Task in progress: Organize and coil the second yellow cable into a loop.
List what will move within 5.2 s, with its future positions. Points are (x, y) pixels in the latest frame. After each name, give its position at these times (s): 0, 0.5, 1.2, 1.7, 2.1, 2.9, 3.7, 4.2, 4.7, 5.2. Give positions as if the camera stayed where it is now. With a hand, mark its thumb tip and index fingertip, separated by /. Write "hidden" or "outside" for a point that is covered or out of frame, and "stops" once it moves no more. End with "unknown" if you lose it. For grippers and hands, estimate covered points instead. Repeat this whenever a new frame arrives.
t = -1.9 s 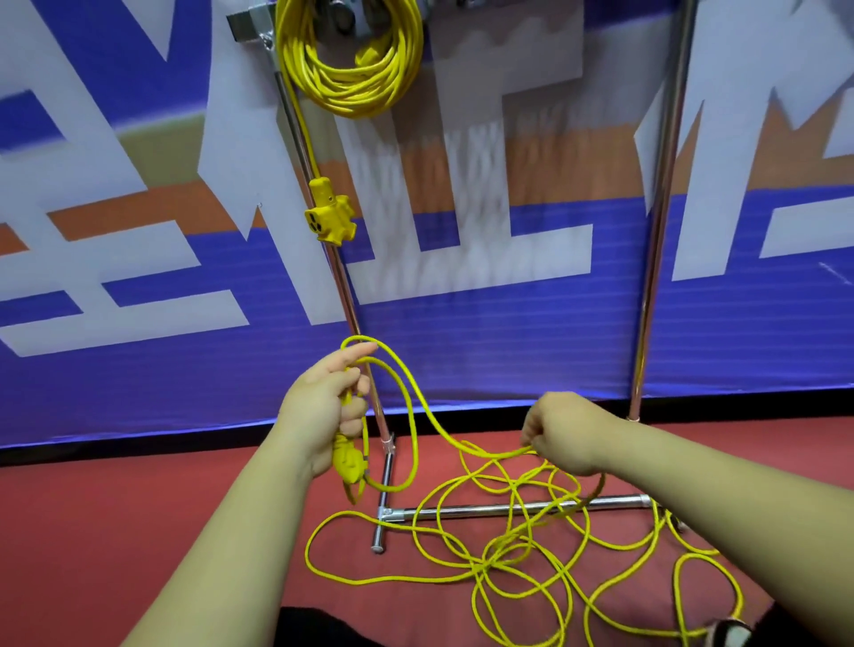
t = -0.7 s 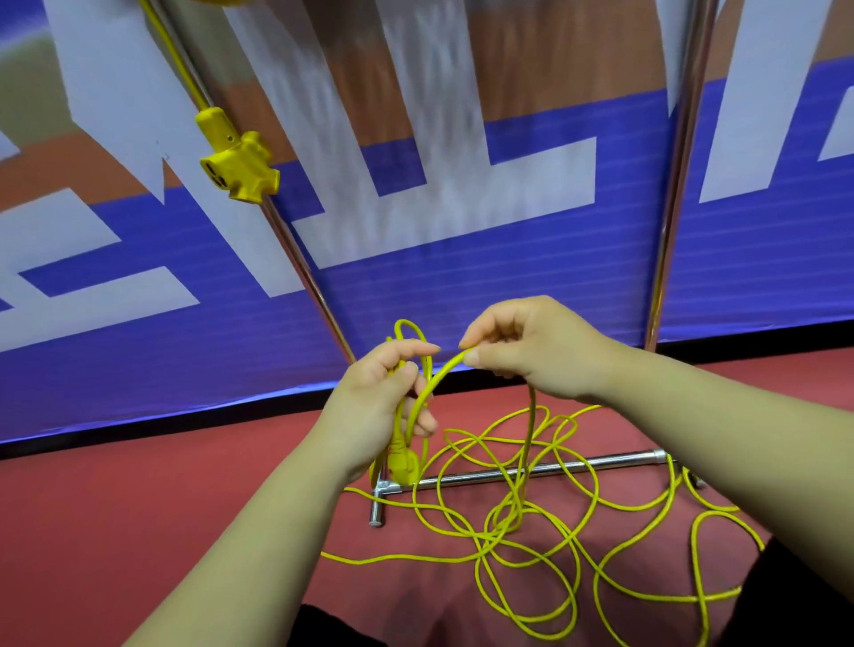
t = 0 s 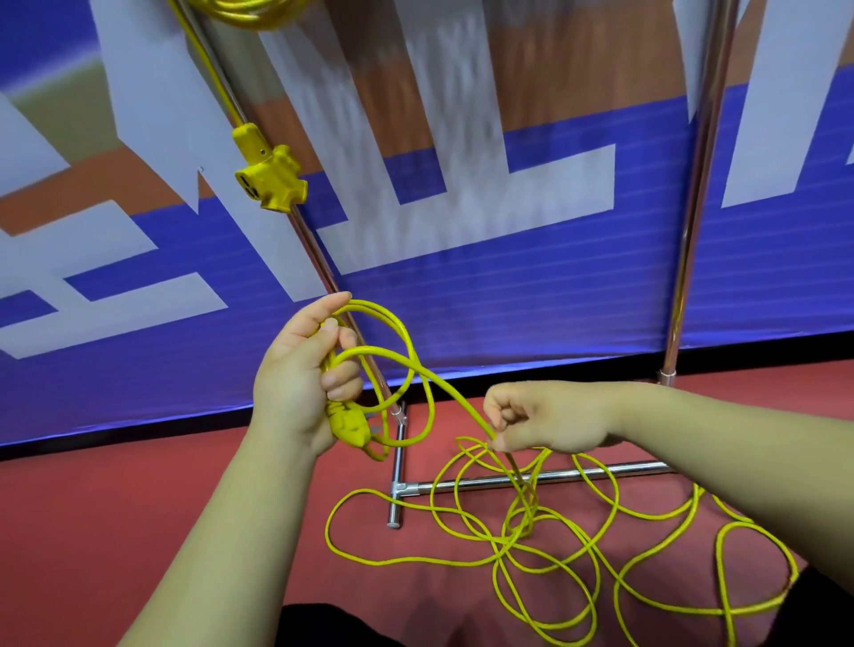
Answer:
yellow extension cable: (427, 427) (373, 458) (450, 495) (454, 495) (454, 504) (439, 509) (458, 475) (364, 509) (371, 503) (362, 506)
left hand: (340, 326)/(354, 300) (342, 389)/(364, 359) (404, 385)/(426, 363) (407, 377)/(427, 337) (400, 375)/(420, 356) (462, 428)/(463, 400) (396, 326)/(415, 337) (346, 367)/(361, 371) (311, 388)/(331, 362) (316, 385)/(329, 352)
right hand: (495, 449)/(502, 433) (494, 339)/(493, 333) (459, 354)/(452, 351) (477, 366)/(495, 357) (477, 365)/(495, 357) (468, 348)/(471, 330) (496, 438)/(513, 410) (483, 372)/(490, 366) (524, 460)/(514, 473) (473, 403)/(477, 408)

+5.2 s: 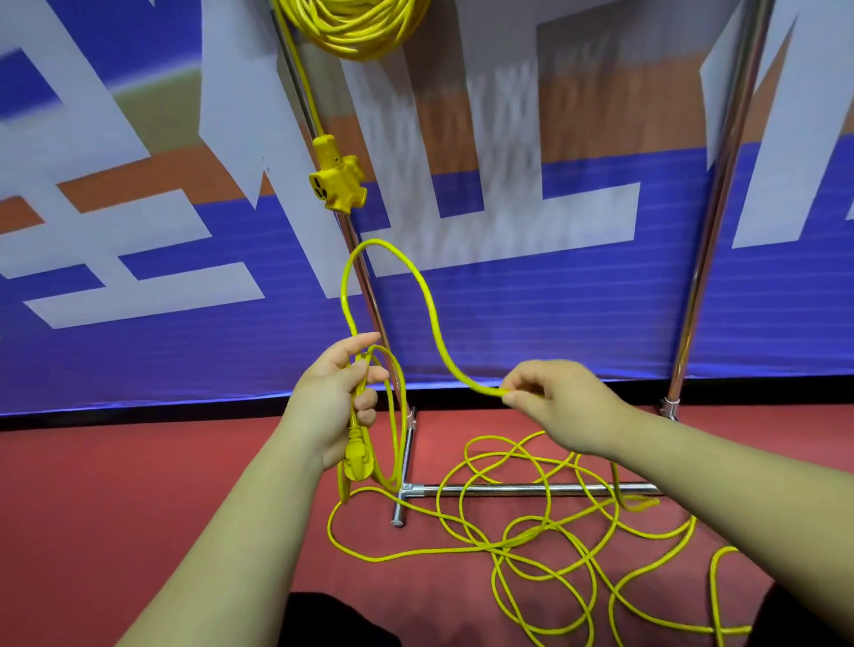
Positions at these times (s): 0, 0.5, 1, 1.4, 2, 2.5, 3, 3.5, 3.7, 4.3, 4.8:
yellow extension cable: (399, 474) (424, 473) (431, 478) (486, 479) (480, 460) (447, 479) (450, 490) (451, 489) (408, 461) (474, 486) (461, 441)
left hand: (366, 363)/(381, 336) (371, 358)/(390, 337) (380, 362)/(401, 345) (459, 372)/(479, 378) (431, 335)/(439, 317) (418, 384)/(438, 350) (429, 366)/(450, 337) (423, 367)/(447, 357) (433, 392)/(457, 388) (502, 392)/(509, 405) (388, 306)/(409, 312)
right hand: (503, 393)/(506, 399) (505, 412)/(498, 407) (491, 466)/(480, 467) (492, 384)/(512, 371) (518, 400)/(546, 389) (511, 368)/(521, 364) (514, 345)/(527, 345) (537, 364)/(555, 359) (524, 375)/(534, 366) (529, 327)/(527, 325) (505, 442)/(517, 414)

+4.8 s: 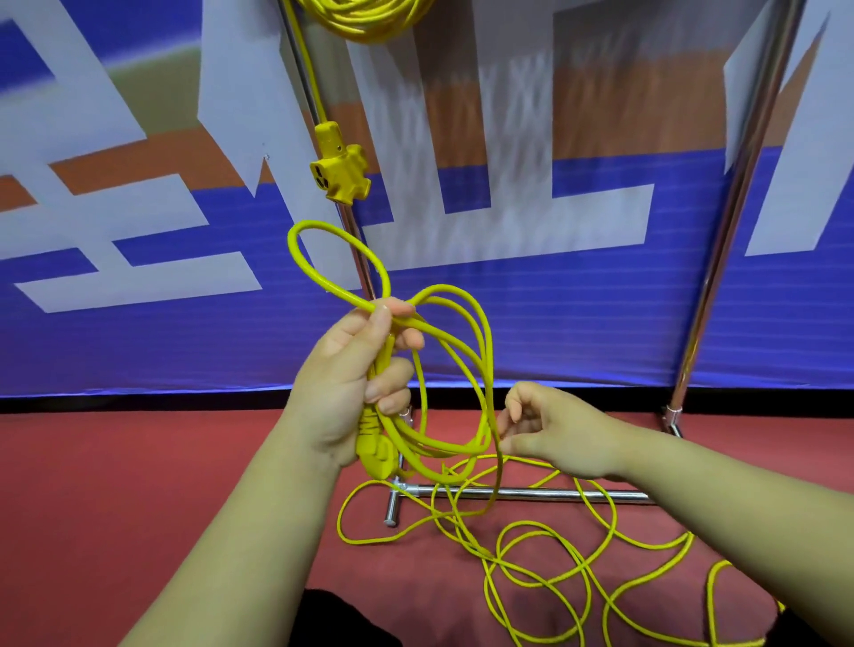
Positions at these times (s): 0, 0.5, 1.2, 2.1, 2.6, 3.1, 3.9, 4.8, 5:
yellow extension cable: (460, 450) (426, 446) (419, 469) (490, 490) (434, 465) (467, 503) (448, 453) (494, 477) (485, 429)
left hand: (389, 306)/(410, 313) (321, 309)/(348, 306) (378, 365)/(393, 341) (472, 381)/(491, 361) (397, 351)/(415, 328) (444, 382)/(461, 356) (409, 344)/(431, 333) (493, 373)/(511, 389) (429, 309)/(448, 314)
right hand: (506, 450)/(519, 422) (460, 451)/(482, 434) (526, 464)/(511, 467) (508, 375)/(533, 361) (526, 380)/(531, 373) (502, 382)/(505, 367) (523, 395)/(523, 386) (542, 319)/(546, 297) (515, 413)/(526, 383)

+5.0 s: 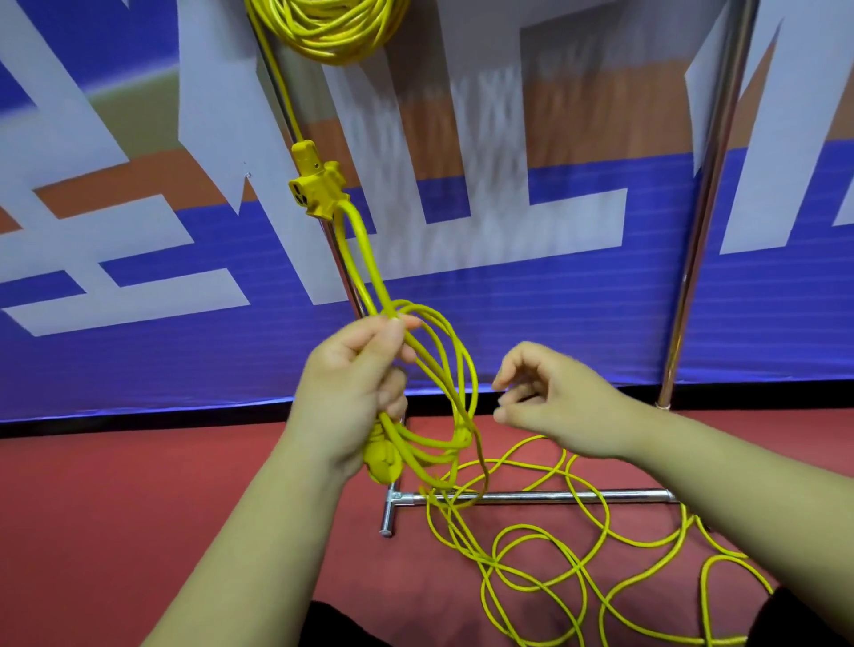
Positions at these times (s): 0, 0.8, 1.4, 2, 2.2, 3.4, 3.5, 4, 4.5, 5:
yellow extension cable: (459, 438) (362, 483) (354, 481) (393, 457) (406, 462) (475, 512) (476, 516) (428, 453) (433, 498) (457, 480)
left hand: (401, 323)/(420, 326) (341, 359)/(354, 344) (416, 401)/(424, 383) (385, 358)/(394, 378) (360, 360)/(375, 342) (456, 376)/(480, 358) (469, 384)/(480, 352) (364, 346)/(372, 318) (460, 430)/(477, 408) (458, 372)/(471, 382)
right hand: (494, 420)/(504, 389) (519, 377)/(514, 381) (477, 425)/(470, 424) (510, 377)/(518, 370) (532, 341)/(537, 334) (471, 379)/(502, 364) (472, 379)/(509, 362) (503, 416)/(512, 398) (493, 344)/(492, 327) (510, 331)/(516, 326)

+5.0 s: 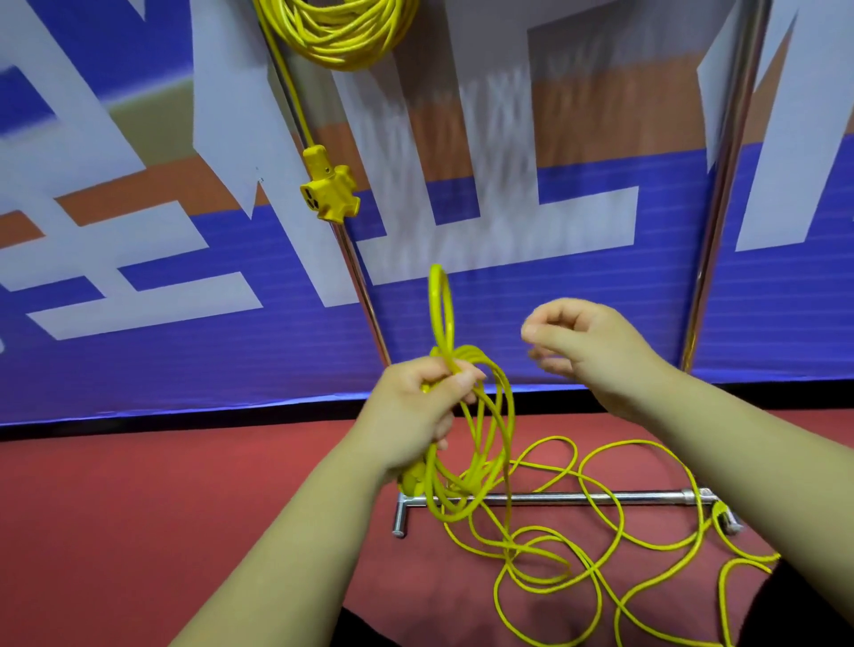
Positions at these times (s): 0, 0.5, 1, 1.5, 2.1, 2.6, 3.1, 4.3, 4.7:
yellow extension cable: (470, 480) (438, 442) (407, 434) (419, 467) (396, 475) (400, 482) (394, 449) (400, 460) (478, 497)
left hand: (469, 373)/(483, 382) (350, 320)/(368, 321) (288, 323)/(311, 310) (353, 355)/(365, 332) (394, 367)/(401, 353) (454, 407)/(464, 368) (391, 348)/(406, 354) (352, 353)/(367, 336) (462, 389)/(467, 348)
right hand: (521, 332)/(528, 327) (474, 450)/(497, 418) (458, 408)/(474, 396) (520, 415)/(513, 428) (543, 355)/(531, 349) (502, 395)/(504, 393) (504, 420)/(521, 404) (498, 504)/(484, 515) (491, 416)/(500, 404)

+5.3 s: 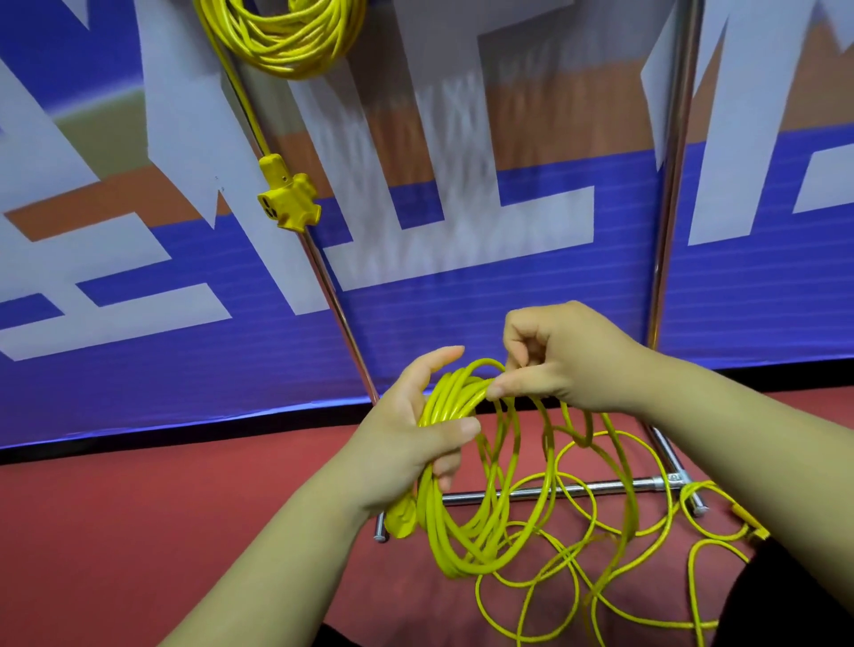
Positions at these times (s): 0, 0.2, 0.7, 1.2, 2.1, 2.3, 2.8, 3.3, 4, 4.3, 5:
yellow extension cable: (487, 520) (464, 502) (397, 525) (402, 516) (428, 471) (423, 471) (384, 464) (383, 504) (410, 472) (357, 485) (427, 491)
left hand: (484, 430)/(473, 353) (434, 399)/(431, 341) (406, 447)/(429, 438) (463, 429)/(456, 409) (391, 355)/(399, 354) (381, 353)/(391, 354) (309, 351)/(323, 342) (354, 378)/(371, 375) (322, 370)/(332, 332) (351, 385)/(368, 371) (388, 354)/(410, 358)
right hand: (484, 390)/(527, 363) (494, 419)/(524, 394) (487, 372)/(496, 362) (449, 364)/(458, 350) (485, 391)/(496, 380) (462, 439)/(485, 404) (457, 414)/(466, 404) (489, 390)/(495, 381) (523, 415)/(528, 427) (459, 416)/(464, 439) (463, 393)/(455, 385)

